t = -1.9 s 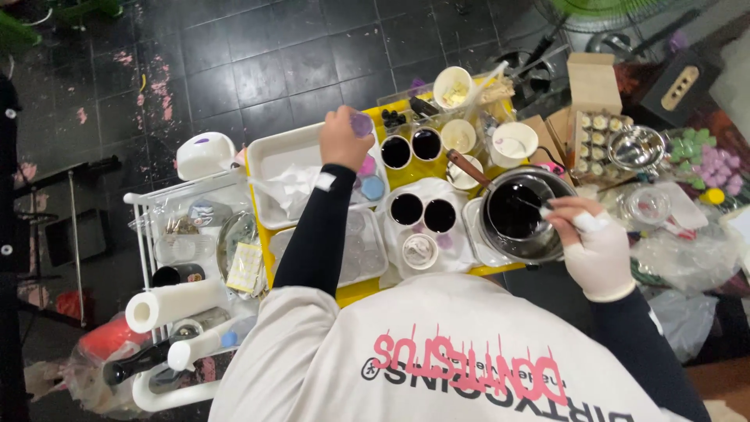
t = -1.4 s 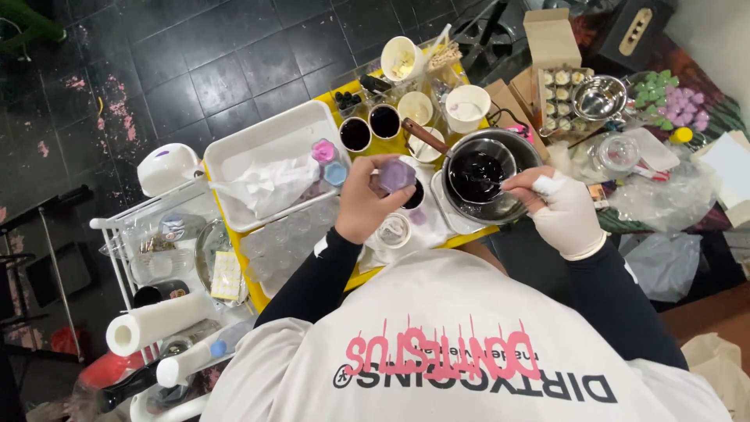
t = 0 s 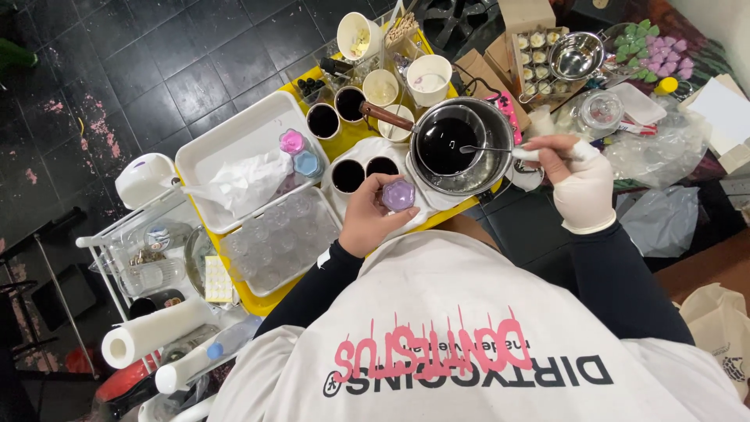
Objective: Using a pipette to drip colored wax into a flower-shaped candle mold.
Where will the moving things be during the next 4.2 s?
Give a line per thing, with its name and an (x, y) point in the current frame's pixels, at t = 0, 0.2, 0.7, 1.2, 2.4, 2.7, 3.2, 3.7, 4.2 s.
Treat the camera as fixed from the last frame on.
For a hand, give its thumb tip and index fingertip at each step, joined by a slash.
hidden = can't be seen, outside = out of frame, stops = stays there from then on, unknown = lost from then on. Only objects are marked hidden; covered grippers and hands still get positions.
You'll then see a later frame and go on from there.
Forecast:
purple flower-shaped mold: (398, 196) (406, 189) (415, 133) (423, 134) (427, 149) (426, 148) (426, 144) (428, 147) (423, 157)
thin metal spoon with white handle: (516, 152) (523, 143) (518, 105) (489, 125) (460, 130) (451, 161) (461, 147) (463, 155) (451, 147)
left hand: (414, 211)/(403, 181) (419, 208)/(410, 169) (396, 124)/(416, 120) (406, 111)/(425, 126) (409, 124)/(430, 133) (411, 122)/(430, 133) (408, 123)/(431, 127) (406, 130)/(427, 127) (404, 127)/(418, 136)
right hand: (540, 154)/(534, 146) (557, 124)/(556, 116) (575, 81)/(560, 83) (540, 153)/(531, 134) (484, 126)/(485, 124) (466, 188)/(466, 179) (481, 197)/(484, 173) (482, 212)/(489, 186) (463, 172)/(465, 165)

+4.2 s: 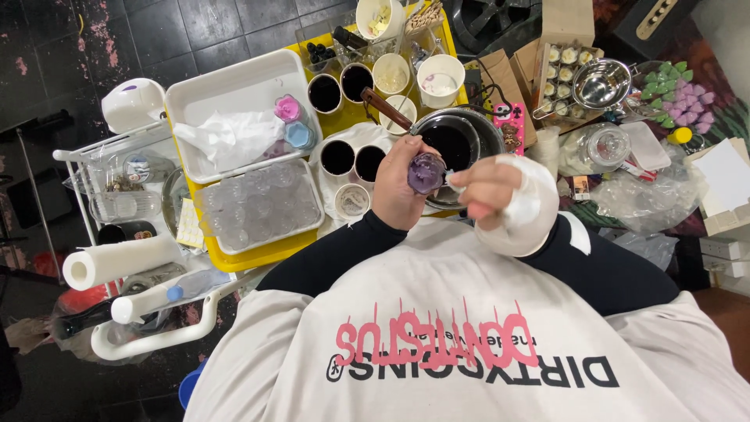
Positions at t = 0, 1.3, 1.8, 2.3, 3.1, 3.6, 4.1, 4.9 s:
purple flower-shaped mold: (425, 173) (423, 150) (430, 138) (414, 147) (395, 166) (387, 169) (394, 160) (415, 156)
thin metal spoon with white handle: (452, 179) (489, 157) (485, 157) (477, 149) (468, 135) (464, 127) (485, 154) (517, 140)
left hand: (412, 138)/(424, 151) (431, 154)/(425, 127) (450, 151)/(429, 127) (400, 122)/(416, 132) (374, 140)/(398, 149) (366, 143)/(388, 154) (373, 142)/(399, 140) (434, 167)/(421, 137)
right hand: (459, 206)/(462, 202) (530, 194)/(518, 176) (524, 165)/(508, 161) (500, 136)/(491, 138) (475, 109)/(468, 109) (471, 109)/(464, 106) (508, 164)/(507, 167) (581, 112)/(560, 128)

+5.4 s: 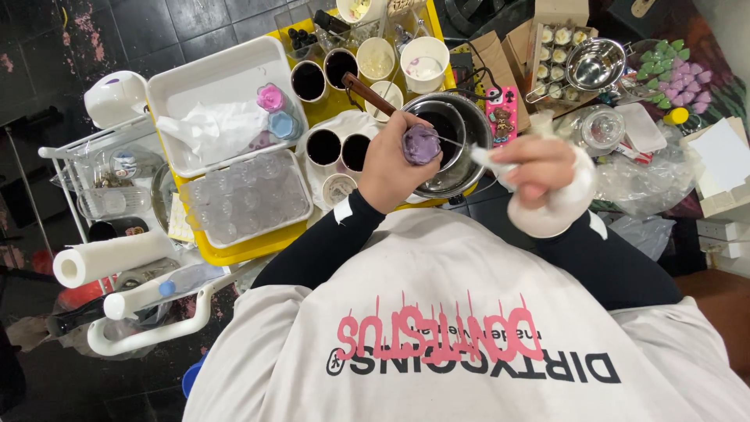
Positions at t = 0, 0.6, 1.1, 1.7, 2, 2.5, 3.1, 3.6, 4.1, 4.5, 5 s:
purple flower-shaped mold: (421, 144) (421, 154) (424, 152) (427, 142) (425, 140) hidden hidden hidden (422, 135) (429, 139) (436, 144)
thin metal spoon with white handle: (479, 155) (450, 168) (437, 174) (473, 140) (479, 143) (493, 131) (496, 132) (489, 146) (483, 146) (495, 169) (467, 173)
left hand: (440, 156)/(422, 128) (439, 160)/(422, 131) (442, 164)/(424, 134) (428, 154)/(425, 118) (425, 148)/(423, 119) (420, 128)/(425, 119) (426, 128)/(427, 116) (420, 131)/(421, 118) (421, 144)/(421, 116) (450, 152)/(429, 113) (451, 159)/(438, 127)
right hand: (544, 176)/(535, 164) (459, 214)/(468, 200) (449, 202)/(454, 197) (534, 141)/(512, 142) (553, 143)/(526, 140) (562, 115)/(537, 123) (566, 122)/(541, 127) (544, 144)/(526, 143) (494, 159)/(496, 165) (556, 219)/(545, 194) (467, 229)/(479, 209)

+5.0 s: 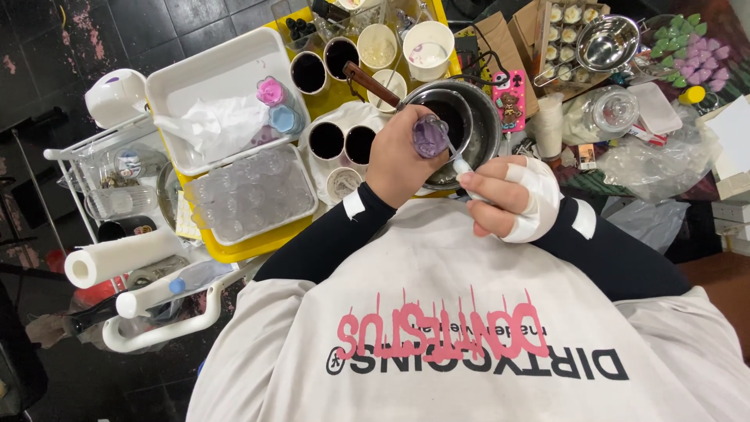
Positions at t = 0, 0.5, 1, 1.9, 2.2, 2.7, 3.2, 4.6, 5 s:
purple flower-shaped mold: (430, 136) (427, 143) (430, 137) (428, 136) (422, 137) (413, 137) (397, 143) (385, 142) (384, 142)
thin metal spoon with white handle: (461, 165) (460, 139) (450, 154) (472, 136) (488, 119) (498, 112) (471, 128) (469, 132) (481, 126)
left hand: (446, 151)/(432, 119) (442, 151)/(430, 123) (444, 151)/(431, 121) (436, 149)/(423, 117) (429, 152)/(412, 121) (430, 156)/(399, 126) (423, 156)/(405, 129) (416, 150)/(390, 124) (414, 147)/(388, 121)
right hand: (462, 222)/(474, 202) (482, 156)/(483, 152) (470, 170)/(472, 166) (522, 137)/(505, 140) (568, 88)/(537, 107) (571, 86)/(543, 98) (491, 122)/(487, 125) (494, 122)/(489, 130) (523, 104)/(513, 120)

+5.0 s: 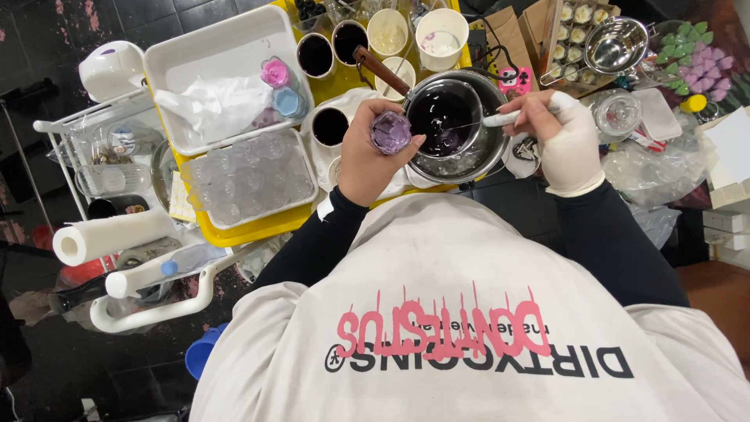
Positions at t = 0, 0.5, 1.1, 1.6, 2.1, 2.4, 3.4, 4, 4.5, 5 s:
purple flower-shaped mold: (390, 132) (398, 129) (434, 126) (431, 126) (422, 137) (421, 134) (426, 126) (426, 126) (425, 133) (427, 141)
thin metal spoon with white handle: (490, 121) (520, 109) (530, 108) (473, 159) (443, 155) (440, 147) (459, 131) (464, 157) (451, 162) (452, 143)
left hand: (421, 139)/(396, 111) (414, 144)/(397, 104) (454, 136)/(437, 105) (451, 136)/(435, 107) (441, 138)/(425, 116) (436, 149)/(425, 118) (436, 139)/(427, 107) (448, 145)/(435, 93) (442, 150)/(427, 112) (444, 158)/(431, 118)
right hand: (535, 100)/(523, 116) (580, 81)/(561, 97) (639, 83)/(601, 90) (479, 225)/(488, 199) (444, 220)/(455, 199) (465, 147)/(462, 151) (515, 141)/(499, 142) (471, 226)/(481, 196) (445, 235)/(464, 206) (460, 164)/(468, 165)

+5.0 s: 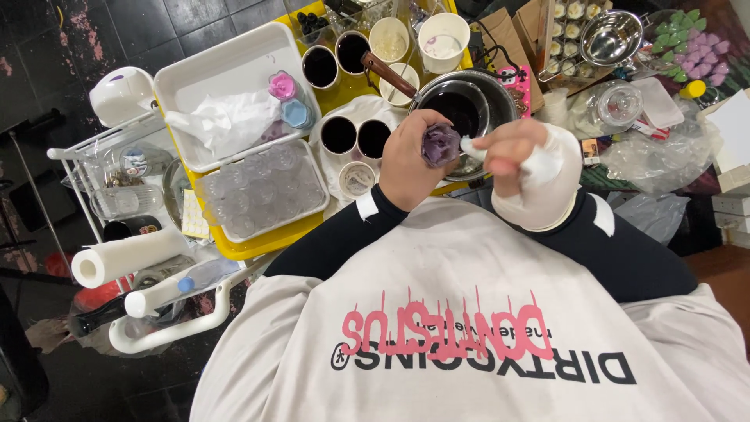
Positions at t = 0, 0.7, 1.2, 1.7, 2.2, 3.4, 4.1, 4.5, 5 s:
purple flower-shaped mold: (439, 144) (442, 139) (443, 134) (442, 130) hidden (404, 146) (398, 141) (404, 138) (423, 129)
thin metal spoon with white handle: (468, 145) (481, 146) (497, 123) (500, 119) (500, 113) (496, 117) (504, 117) (505, 120) (530, 122)
left hand: (457, 160)/(443, 122) (461, 149)/(447, 117) (457, 154)/(438, 116) (440, 164)/(424, 124) (435, 165)/(419, 122) (435, 163)/(408, 130) (421, 151)/(390, 122) (416, 156)/(409, 115) (441, 143)/(428, 106)
right hand: (477, 165)/(485, 166) (507, 170)/(509, 165) (580, 94)/(546, 113) (581, 89)/(547, 108) (565, 86)/(541, 99) (524, 90)/(515, 101) (559, 100)/(542, 106) (541, 107)/(527, 113) (633, 117)/(594, 121)

